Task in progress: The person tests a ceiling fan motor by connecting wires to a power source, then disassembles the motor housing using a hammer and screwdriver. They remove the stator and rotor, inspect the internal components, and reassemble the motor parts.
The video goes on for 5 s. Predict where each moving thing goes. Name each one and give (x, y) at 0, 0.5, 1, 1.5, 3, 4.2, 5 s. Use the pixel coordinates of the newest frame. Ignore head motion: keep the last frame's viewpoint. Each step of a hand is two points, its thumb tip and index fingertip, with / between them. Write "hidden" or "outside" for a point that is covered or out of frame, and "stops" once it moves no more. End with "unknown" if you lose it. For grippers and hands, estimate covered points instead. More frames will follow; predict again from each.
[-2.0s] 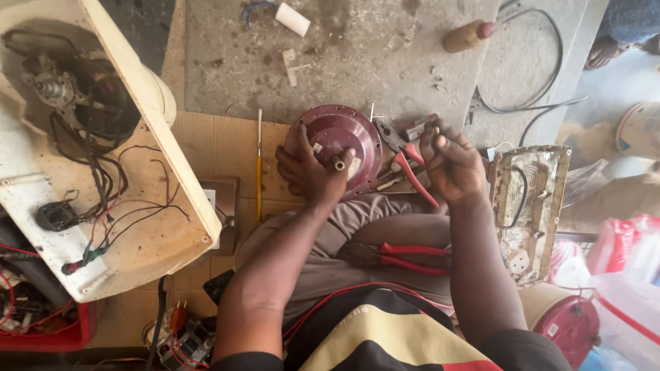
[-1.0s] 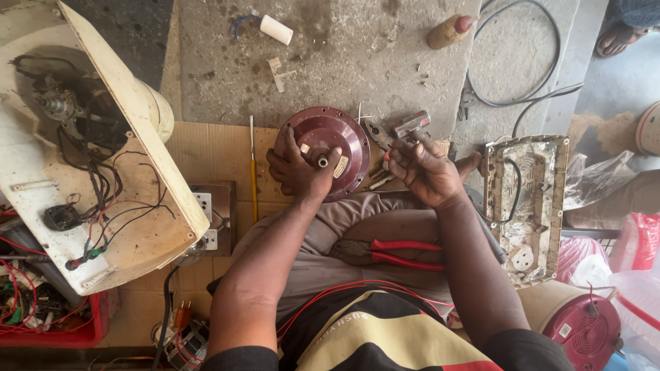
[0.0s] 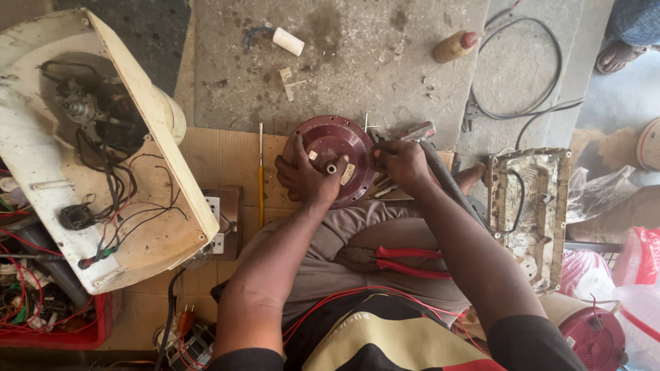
left hand: (345, 162)/(296, 136) (335, 163)/(296, 137) (324, 174)/(290, 139) (329, 174)/(292, 140) (306, 151)/(287, 128) (376, 88)/(379, 90) (283, 165)/(283, 160)
right hand: (373, 148)/(369, 145) (356, 152)/(355, 148) (353, 144)/(362, 150) (352, 141)/(354, 141) (361, 133)/(361, 129) (379, 114)/(382, 92) (356, 191)/(352, 183)

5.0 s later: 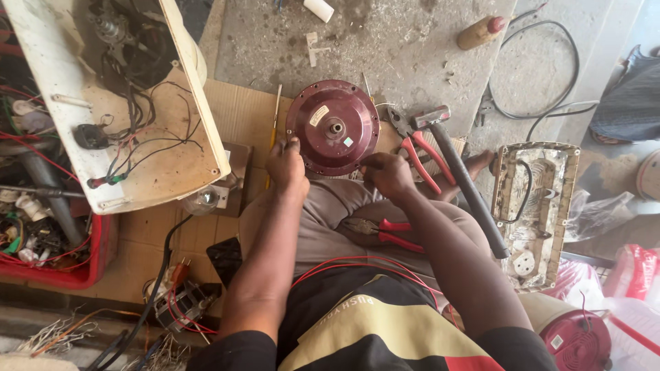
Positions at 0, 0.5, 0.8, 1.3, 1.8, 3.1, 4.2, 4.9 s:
left hand: (295, 133)/(295, 129) (298, 125)/(305, 125) (299, 127)/(305, 121) (301, 129)/(302, 127) (305, 129)/(305, 123) (305, 127)/(309, 131) (318, 132)/(290, 119) (323, 140)/(299, 127)
right hand: (362, 169)/(360, 162) (363, 160)/(361, 156) (363, 161)/(363, 156) (363, 155)/(370, 158) (366, 151)/(373, 161) (361, 156)/(369, 156) (344, 41)/(345, 27) (341, 34)/(343, 28)

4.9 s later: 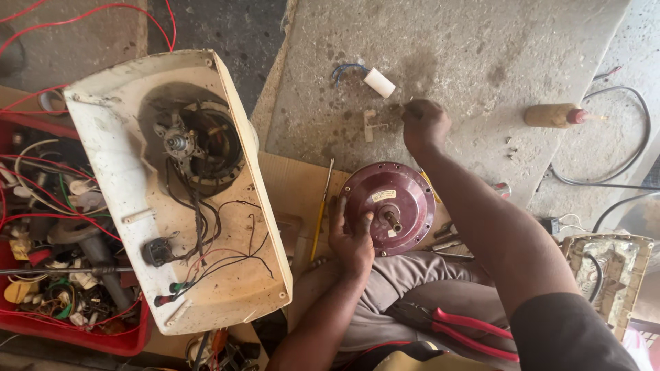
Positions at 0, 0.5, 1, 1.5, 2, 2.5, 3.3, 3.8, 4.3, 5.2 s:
left hand: (370, 209)/(345, 193) (364, 216)/(343, 198) (406, 264)/(407, 257) (389, 249)/(391, 249) (404, 278)/(405, 272) (397, 251)/(383, 226) (387, 233)/(375, 185) (381, 227)/(380, 186) (391, 219)/(378, 187) (340, 209)/(335, 199)
right hand: (396, 105)/(398, 99) (413, 134)/(416, 131) (408, 262)/(408, 254) (413, 272)/(407, 260) (418, 280)/(416, 272) (430, 241)/(426, 232) (429, 211)/(428, 201) (427, 202)/(420, 199) (421, 207)/(421, 205) (419, 200)/(426, 203)

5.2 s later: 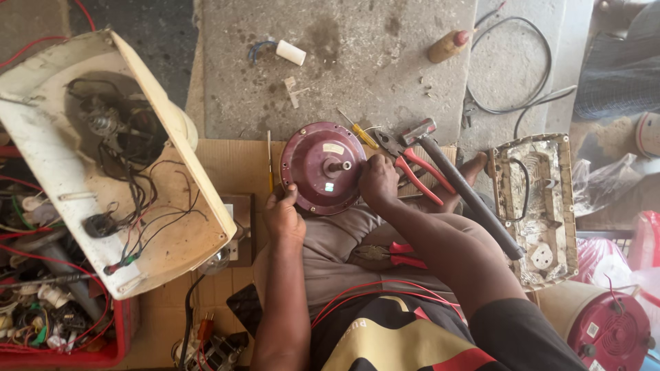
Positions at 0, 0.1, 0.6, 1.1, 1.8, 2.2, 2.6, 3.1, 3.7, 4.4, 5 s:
maroon ceiling fan motor housing: (322, 168) (321, 168) (320, 170) (321, 168) (321, 166) (351, 169) (350, 201) (354, 210) (354, 216) (351, 215) (361, 211)
white plastic capacitor clamp: (293, 92) (293, 92) (293, 92) (293, 92) (293, 92) (293, 92) (293, 92) (293, 92) (293, 92) (293, 92) (348, 179)
left hand: (293, 180)/(287, 172) (292, 179)/(286, 171) (288, 179)/(281, 171) (287, 179)/(282, 171) (288, 173)/(287, 167) (343, 189)/(334, 187) (321, 210)/(322, 208) (318, 211)/(321, 214) (323, 221)/(322, 227) (325, 230)/(313, 224) (341, 193)/(334, 174)
right hand: (362, 153)/(371, 156) (360, 152)/(370, 161) (358, 157)/(362, 157) (359, 155)/(369, 161) (360, 152)/(366, 155) (386, 154)/(382, 153) (397, 183)/(392, 183) (321, 133)/(325, 128) (329, 138)/(330, 139) (292, 104)/(289, 101) (414, 148)/(407, 149)

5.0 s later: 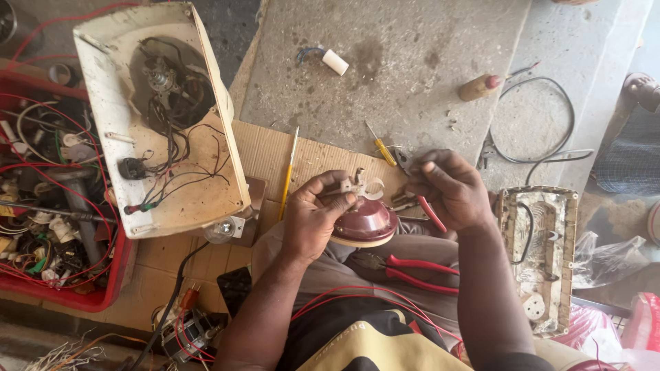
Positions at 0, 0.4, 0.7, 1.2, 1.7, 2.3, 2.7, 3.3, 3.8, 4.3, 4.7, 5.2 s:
maroon ceiling fan motor housing: (362, 221) (362, 221) (362, 221) (362, 221) (354, 212) (351, 216) (353, 216) (357, 214) (356, 208) stops
white plastic capacitor clamp: (359, 190) (363, 193) (360, 197) (362, 204) (392, 192) (359, 192) (356, 187) (359, 188) (358, 194) (359, 188) stops
short yellow-handled screwdriver: (382, 146) (382, 146) (382, 146) (382, 146) (382, 146) (382, 146) (382, 146) (382, 146) (384, 144) (385, 211) (380, 212) (379, 212)
left hand: (351, 197)/(349, 178) (362, 215)/(356, 199) (365, 215)/(360, 200) (364, 217)/(364, 203) (364, 172)/(356, 162) (368, 179)/(366, 168) (364, 198)/(362, 174) (361, 196)/(356, 183) (365, 197)/(356, 186) (364, 194)/(358, 178) stops
right hand: (428, 172)/(421, 170) (393, 212)/(387, 207) (379, 210)/(378, 206) (375, 212)/(386, 199) (403, 203)/(404, 189) (365, 199)/(370, 188) (363, 191)/(368, 181) (369, 193)/(371, 171) (380, 145)/(384, 142) (387, 225)/(388, 213) (380, 222)/(383, 212) (380, 222)/(384, 212)

